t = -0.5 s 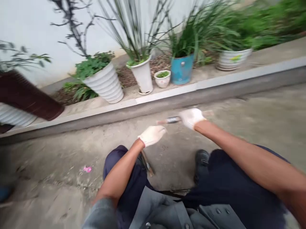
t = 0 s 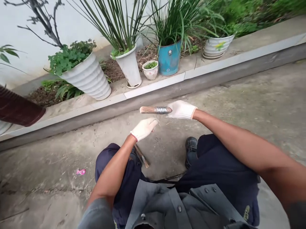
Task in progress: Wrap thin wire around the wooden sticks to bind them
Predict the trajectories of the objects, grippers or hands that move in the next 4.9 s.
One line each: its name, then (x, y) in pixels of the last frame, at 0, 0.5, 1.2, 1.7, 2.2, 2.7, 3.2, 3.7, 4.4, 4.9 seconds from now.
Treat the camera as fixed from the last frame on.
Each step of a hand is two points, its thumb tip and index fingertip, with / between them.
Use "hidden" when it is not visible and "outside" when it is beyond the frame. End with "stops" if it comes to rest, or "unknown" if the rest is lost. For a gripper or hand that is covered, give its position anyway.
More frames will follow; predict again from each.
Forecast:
wooden stick with thick silver wire coil: (166, 110) (172, 120) (170, 117) (168, 103) (167, 111) (171, 118) (168, 103) (173, 125) (176, 115) (170, 102)
right hand: (166, 116)/(170, 114) (176, 118)/(176, 119) (176, 119)/(175, 118) (171, 108)/(172, 108) (170, 121)/(174, 118) (179, 120)/(177, 119) (169, 111)/(172, 109) (182, 129)/(181, 125) (182, 118)/(180, 116) (171, 110)/(174, 110)

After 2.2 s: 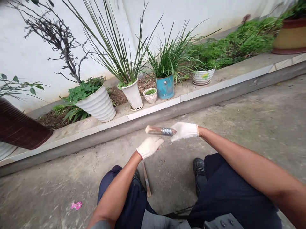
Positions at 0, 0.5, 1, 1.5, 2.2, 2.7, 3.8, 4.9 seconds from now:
wooden stick with thick silver wire coil: (170, 132) (175, 139) (170, 125) (177, 146) (179, 136) (172, 124) hidden (176, 152)
left hand: (162, 141)/(162, 147) (159, 142)/(158, 146) (160, 142)/(159, 149) (160, 143)/(160, 147) (160, 144)/(160, 149) (161, 143)/(163, 147) (159, 144)/(159, 147) (166, 147)/(164, 150)
right hand: (173, 142)/(177, 138) (183, 140)/(181, 139) (172, 132)/(175, 131) (186, 150)/(186, 146) (185, 139)/(183, 137) (173, 131)/(177, 131) unknown

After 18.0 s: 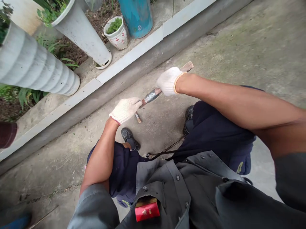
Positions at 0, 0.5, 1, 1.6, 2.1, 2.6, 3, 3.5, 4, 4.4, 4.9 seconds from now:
wooden stick with thick silver wire coil: hidden hidden hidden (163, 88) (151, 79) (151, 94) (161, 90) (148, 78) (162, 107) (146, 79) (160, 108)
left hand: (141, 103)/(140, 109) (138, 98)/(141, 101) (142, 103)/(140, 110) (140, 103)/(140, 109) (141, 101)/(142, 107) (143, 103)/(143, 110) (139, 104)/(139, 111) (141, 102)/(143, 109) (142, 110)/(141, 116) (138, 102)/(140, 110) (140, 107)/(141, 112)

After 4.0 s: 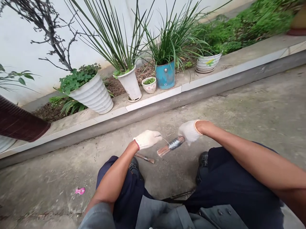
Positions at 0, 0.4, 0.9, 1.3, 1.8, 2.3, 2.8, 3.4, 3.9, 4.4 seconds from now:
wooden stick with thick silver wire coil: (179, 141) (169, 116) (177, 141) (169, 114) (175, 140) (177, 121) (172, 124) (178, 136) (173, 114) (175, 134)
left hand: (162, 139)/(160, 143) (160, 131)/(159, 138) (161, 135)/(160, 140) (161, 132)/(160, 138) (163, 137)/(160, 141) (160, 135)/(159, 141) (162, 133)/(161, 138) (159, 133)/(159, 138) (163, 134)/(164, 139) (163, 134)/(162, 138)
right hand: (189, 145)/(188, 141) (170, 124)/(174, 124) (187, 146)/(187, 142) (167, 123)/(171, 123) (185, 146)/(185, 141) (181, 127)/(181, 125) (175, 134)/(179, 130) (187, 139)/(186, 138) (173, 121)/(177, 120) (181, 141)/(183, 136)

